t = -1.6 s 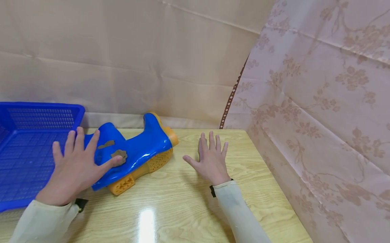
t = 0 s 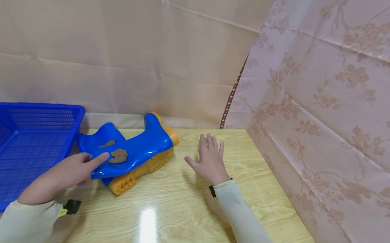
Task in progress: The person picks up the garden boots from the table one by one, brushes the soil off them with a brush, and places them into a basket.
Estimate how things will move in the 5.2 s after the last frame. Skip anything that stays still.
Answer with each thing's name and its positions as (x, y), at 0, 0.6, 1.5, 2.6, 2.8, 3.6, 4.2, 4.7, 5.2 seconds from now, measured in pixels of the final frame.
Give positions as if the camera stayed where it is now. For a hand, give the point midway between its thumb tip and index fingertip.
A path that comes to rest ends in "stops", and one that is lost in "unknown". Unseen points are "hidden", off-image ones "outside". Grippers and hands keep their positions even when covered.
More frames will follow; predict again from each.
blue rubber boot with yellow sole: (135, 148) (140, 142) (137, 145) (131, 117) (123, 115) (119, 123) (122, 122) (110, 125) (107, 137)
brown mud clump: (119, 156) (123, 144) (121, 146) (128, 102) (122, 97) (119, 101) (125, 101) (116, 109) (110, 125)
left hand: (103, 162) (110, 144) (118, 145) (100, 99) (92, 92) (104, 103) (108, 101) (96, 103) (92, 120)
right hand: (194, 146) (194, 146) (196, 145) (199, 144) (199, 144) (197, 146) (198, 146) (199, 146) (198, 158)

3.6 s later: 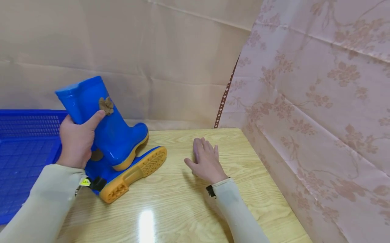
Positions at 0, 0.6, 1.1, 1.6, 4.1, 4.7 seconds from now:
blue rubber boot with yellow sole: (108, 128) (112, 127) (98, 130) (95, 143) (99, 146) (106, 146)
mauve handled brush: (196, 153) (196, 153) (196, 153) (197, 155) (172, 127) (158, 133)
brown mud clump: (107, 105) (113, 105) (103, 114) (98, 131) (100, 135) (110, 135)
left hand: (91, 108) (96, 106) (82, 108) (79, 126) (79, 129) (90, 128)
right hand: (191, 149) (192, 148) (193, 148) (193, 161) (179, 138) (169, 142)

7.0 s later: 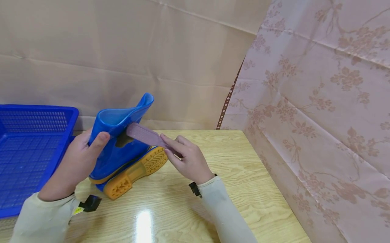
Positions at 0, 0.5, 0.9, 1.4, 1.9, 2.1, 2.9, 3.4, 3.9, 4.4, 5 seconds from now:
mauve handled brush: (152, 138) (153, 140) (152, 140) (152, 143) (153, 144) (154, 144) (144, 160) (171, 146) (150, 157) (165, 147) (154, 152)
brown mud clump: (124, 140) (125, 140) (124, 142) (126, 145) (127, 147) (129, 148) (135, 145) (144, 148) (145, 146) (144, 146) (148, 142)
left hand: (109, 125) (107, 125) (108, 125) (113, 127) (111, 127) (97, 123) (102, 123) stops
right hand: (164, 144) (164, 145) (162, 146) (162, 147) (162, 148) (164, 147) (154, 160) (176, 148) (159, 158) (173, 150) (165, 152)

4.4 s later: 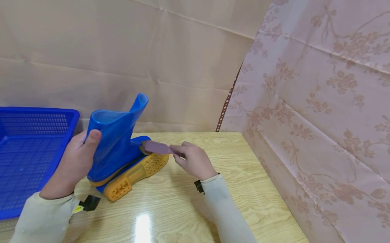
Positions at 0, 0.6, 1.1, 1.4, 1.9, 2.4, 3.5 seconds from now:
blue rubber boot with yellow sole: (114, 143) (114, 143) (113, 144) (115, 143) (120, 143) (113, 142) (104, 137)
mauve handled brush: (165, 149) (154, 154) (174, 144) (178, 138) (181, 123) (176, 129) (175, 129)
brown mud clump: (144, 148) (148, 144) (155, 140) (164, 141) stops
left hand: (103, 126) (103, 126) (104, 127) (106, 128) (112, 133) (104, 131) (85, 121)
right hand: (172, 151) (165, 154) (181, 148) (184, 143) (186, 139) (182, 145) (182, 144)

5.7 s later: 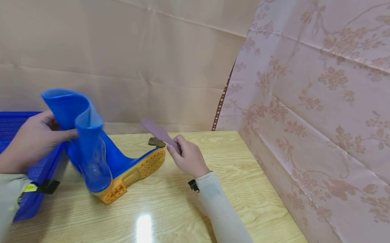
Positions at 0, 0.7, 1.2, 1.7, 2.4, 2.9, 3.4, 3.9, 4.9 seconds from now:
blue rubber boot with yellow sole: (88, 142) (124, 140) (121, 136) (125, 137) (124, 137) (129, 137) (133, 138) (129, 139) (124, 136)
mauve handled brush: (162, 135) (165, 133) (163, 133) (170, 127) (165, 130) (165, 129) (161, 130) (161, 129) (153, 129)
curved brown mud clump: hidden (123, 120) (122, 115) (138, 117) (140, 113) (145, 113) (157, 116) (156, 116) (137, 112)
left hand: (82, 122) (114, 125) (121, 142) (121, 138) (117, 135) (120, 133) (123, 133) (120, 135) (113, 133)
right hand: (171, 147) (173, 145) (170, 145) (176, 140) (173, 139) (175, 136) (172, 138) (174, 137) (166, 139)

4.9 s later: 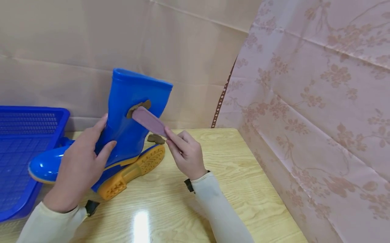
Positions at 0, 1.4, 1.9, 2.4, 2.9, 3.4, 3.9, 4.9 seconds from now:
blue rubber boot with yellow sole: (124, 132) (129, 132) (122, 130) (131, 134) (126, 131) (116, 130) (114, 129) (121, 129)
mauve handled brush: (154, 125) (160, 122) (161, 122) (156, 125) (163, 122) (164, 125) (176, 127) (161, 133)
curved brown mud clump: (138, 107) (149, 104) (142, 103) (149, 110) (140, 109) (150, 114) hidden hidden
left hand: (112, 128) (121, 131) (110, 128) (121, 133) (112, 129) (101, 127) (99, 126) (107, 127)
right hand: (167, 135) (170, 132) (171, 131) (168, 133) (172, 130) (172, 131) (181, 133) (170, 145)

